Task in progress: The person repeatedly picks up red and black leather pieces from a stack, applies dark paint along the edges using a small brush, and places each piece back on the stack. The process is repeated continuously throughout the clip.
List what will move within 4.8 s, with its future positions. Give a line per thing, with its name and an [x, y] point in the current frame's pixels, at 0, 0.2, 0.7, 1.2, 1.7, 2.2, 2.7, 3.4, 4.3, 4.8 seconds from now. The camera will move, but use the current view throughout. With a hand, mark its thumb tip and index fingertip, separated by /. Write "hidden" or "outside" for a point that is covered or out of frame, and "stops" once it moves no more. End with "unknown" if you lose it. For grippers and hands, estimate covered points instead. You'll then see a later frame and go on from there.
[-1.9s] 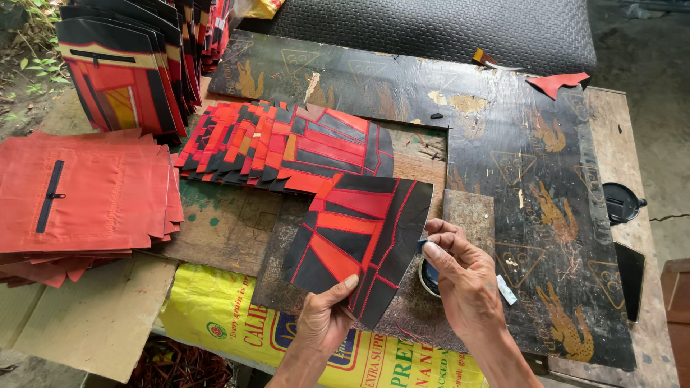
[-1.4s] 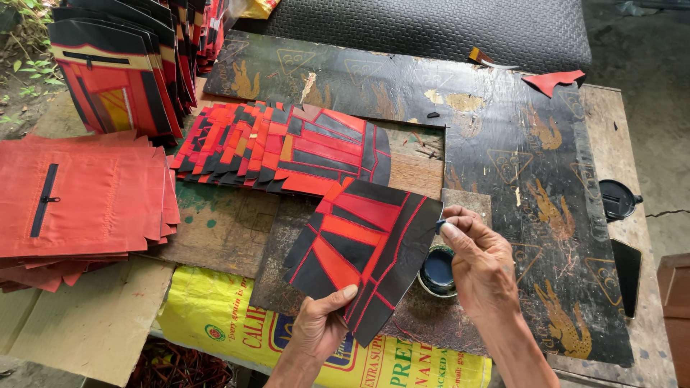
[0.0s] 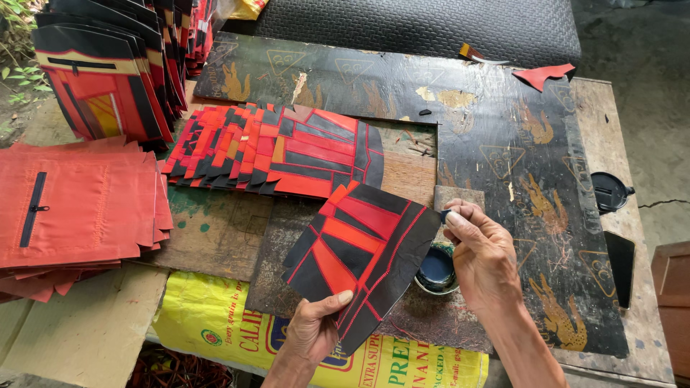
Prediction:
red and black patchwork leather panel with orange wedges: [361, 259] [361, 259] [363, 257] [361, 255] [363, 256] [362, 247] [351, 228] [356, 211] [377, 227] [375, 224]
small paint brush: [444, 217] [445, 216] [447, 219] [432, 240] [449, 219] [426, 247] [443, 263] [444, 253] [436, 243] [428, 248]
left hand: [342, 292]/[351, 279] [343, 294]/[350, 277] [343, 292]/[351, 275] [343, 290]/[350, 285] [344, 292]/[352, 283] [347, 282]/[355, 280] [329, 269]/[344, 261] [350, 254]/[358, 254] [367, 268]/[377, 264] [370, 264]/[378, 253]
right hand: [455, 221]/[454, 213] [458, 218]/[453, 209] [461, 221]/[455, 211] [444, 241]/[439, 237] [457, 224]/[455, 215] [433, 254]/[430, 247] [444, 268]/[440, 263] [448, 260]/[451, 253] [447, 247]/[444, 241] [439, 252]/[435, 248]

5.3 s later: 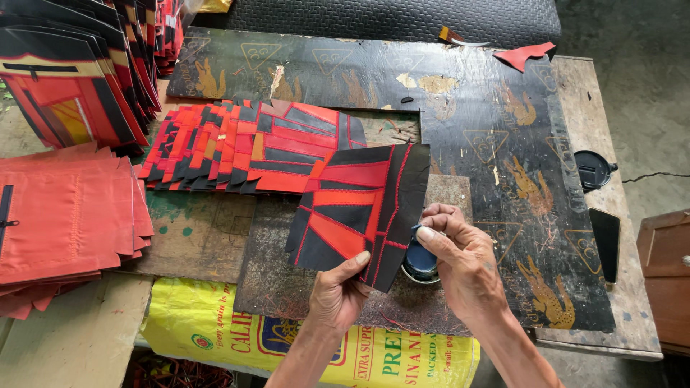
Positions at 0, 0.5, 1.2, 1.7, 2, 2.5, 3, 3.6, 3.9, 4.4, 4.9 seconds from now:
red and black patchwork leather panel with orange wedges: [360, 212] [356, 207] [351, 203] [357, 210] [357, 211] [359, 215] [361, 240] [298, 124] [318, 146] stops
small paint brush: [417, 231] [409, 244] [399, 259] [416, 232] [415, 234] [418, 232] [441, 205] [440, 235] [431, 241] [423, 248] [424, 239]
left hand: [358, 254]/[368, 248] [360, 249]/[367, 242] [356, 244]/[366, 239] [359, 251]/[368, 248] [360, 252]/[369, 247] [360, 255]/[370, 249] [349, 282]/[358, 269] [326, 158]/[324, 150] [326, 174]/[325, 173] [294, 202]/[293, 195] [48, 240]/outside
right hand: [421, 241]/[419, 237] [418, 248]/[416, 245] [405, 268]/[406, 266] [422, 240]/[420, 237] [423, 241]/[420, 238] [425, 238]/[423, 235] [451, 211]/[451, 205] [441, 240]/[448, 234] [436, 248]/[439, 240] [429, 251]/[424, 250] [433, 244]/[426, 237]

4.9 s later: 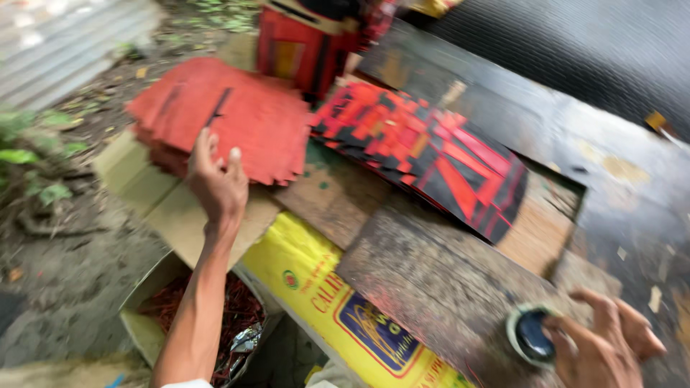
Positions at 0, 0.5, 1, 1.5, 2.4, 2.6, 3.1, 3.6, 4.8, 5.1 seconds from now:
red and black striped leather panel with zippered red back: [232, 116] [228, 118] [382, 191] [384, 197] [395, 204] [395, 204] [460, 258] [470, 265] [469, 290] [467, 295]
small paint brush: [546, 327] [551, 326] [547, 337] [546, 336] [549, 336] [555, 333] [554, 314] [553, 312] [582, 312] [598, 306]
left hand: [239, 150]/[207, 128] [214, 126]/[170, 86] [389, 248]/[410, 231] [348, 228]/[324, 214] [405, 245]/[403, 227] [406, 248]/[404, 237] [444, 299]/[454, 291] [456, 305]/[468, 291] [446, 324]/[460, 302] [443, 329]/[455, 299]
right hand: [554, 337]/[551, 326] [555, 329]/[562, 324] [545, 343]/[549, 337] [543, 345]/[550, 336] [549, 347]/[553, 338] [553, 343]/[559, 335] [560, 324]/[557, 322] [560, 326]/[557, 319] [590, 325]/[586, 321] [605, 318]/[606, 314]

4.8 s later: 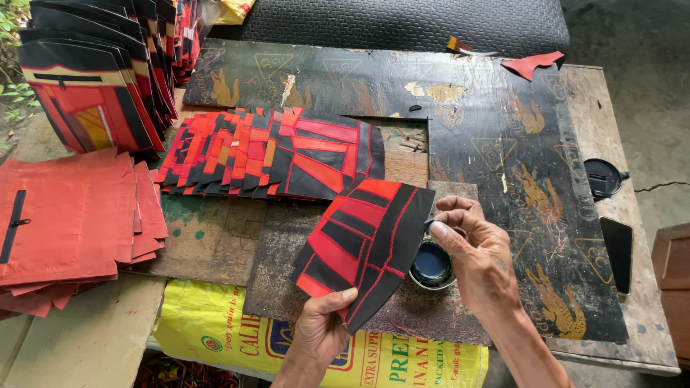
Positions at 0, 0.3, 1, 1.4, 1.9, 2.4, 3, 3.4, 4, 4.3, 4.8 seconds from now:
red and black striped leather panel with zippered red back: [364, 250] [364, 255] [365, 258] [364, 258] [365, 254] [365, 247] [364, 237] [360, 223] [356, 210] [365, 222] [370, 227]
small paint brush: [429, 225] [439, 214] [446, 213] [433, 232] [424, 247] [418, 254] [413, 255] [411, 255] [426, 251] [431, 226] [438, 218]
left hand: [349, 292]/[359, 265] [347, 298]/[353, 265] [346, 299]/[353, 267] [346, 297]/[351, 265] [345, 295]/[356, 270] [349, 288]/[359, 269] [355, 277]/[363, 258] [358, 265]/[363, 255] [359, 251]/[364, 248] [360, 263]/[367, 259] [364, 267]/[369, 262]
right hand: [436, 232]/[435, 230] [445, 221]/[446, 216] [456, 217]/[453, 207] [443, 232]/[436, 226] [435, 247]/[430, 245] [429, 256]/[426, 251] [420, 261]/[419, 258] [418, 263]/[417, 261] [427, 261]/[425, 258] [442, 232]/[438, 224] [446, 225]/[442, 220]

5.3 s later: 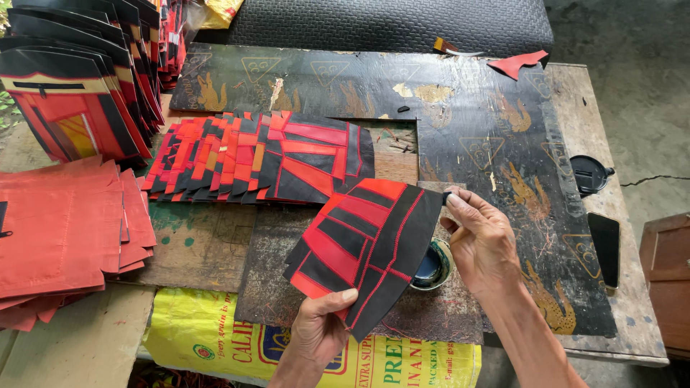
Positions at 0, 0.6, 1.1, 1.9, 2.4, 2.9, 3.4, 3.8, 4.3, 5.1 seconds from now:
red and black striped leather panel with zippered red back: [364, 251] [364, 245] [362, 233] [346, 209] [313, 153] [326, 161] stops
small paint brush: [446, 197] [439, 211] [428, 231] [403, 261] [435, 252] [431, 252] [394, 243] [392, 247] [396, 240] [401, 230]
left hand: [350, 292]/[353, 259] [349, 286]/[351, 254] [350, 274]/[354, 249] [355, 247]/[357, 241] [340, 180]/[325, 167] [342, 191]/[333, 186] [302, 221]/[301, 212] [267, 236]/[269, 223] [253, 240]/[253, 225] [45, 237]/outside
right hand: [459, 200]/[455, 192] [450, 213]/[439, 203] [435, 234]/[430, 229] [410, 268]/[406, 266] [436, 260]/[441, 253] [435, 260]/[436, 250] [399, 245]/[390, 237] [403, 243]/[392, 239] [402, 246]/[390, 239] [413, 233]/[406, 226]

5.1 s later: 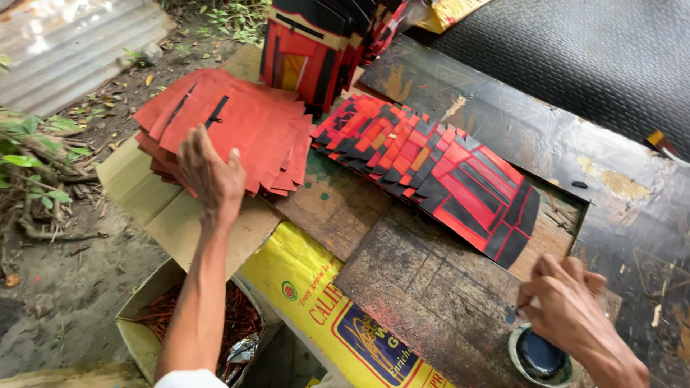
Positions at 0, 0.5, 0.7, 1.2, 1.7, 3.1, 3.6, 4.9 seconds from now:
red and black leather panel with yellow and brown stripes and zippered red back: [232, 127] [228, 130] [280, 144] [361, 252] [345, 262] [431, 316] [436, 322] [450, 312]
small paint brush: [517, 311] [558, 354] [556, 357] [542, 352] [548, 355] [575, 340] [564, 347] [562, 361]
left hand: [239, 147]/[201, 119] [204, 132]/[171, 97] [261, 190]/[252, 176] [339, 312]/[320, 267] [321, 295]/[318, 281] [409, 356]/[416, 321] [413, 360]/[421, 326] [423, 350]/[432, 342]
right hand: [531, 322]/[525, 311] [562, 364]/[567, 349] [559, 373]/[563, 360] [551, 367]/[544, 353] [549, 369]/[551, 356] [585, 354]/[582, 346] [576, 359]/[573, 350] [569, 376]/[561, 365]

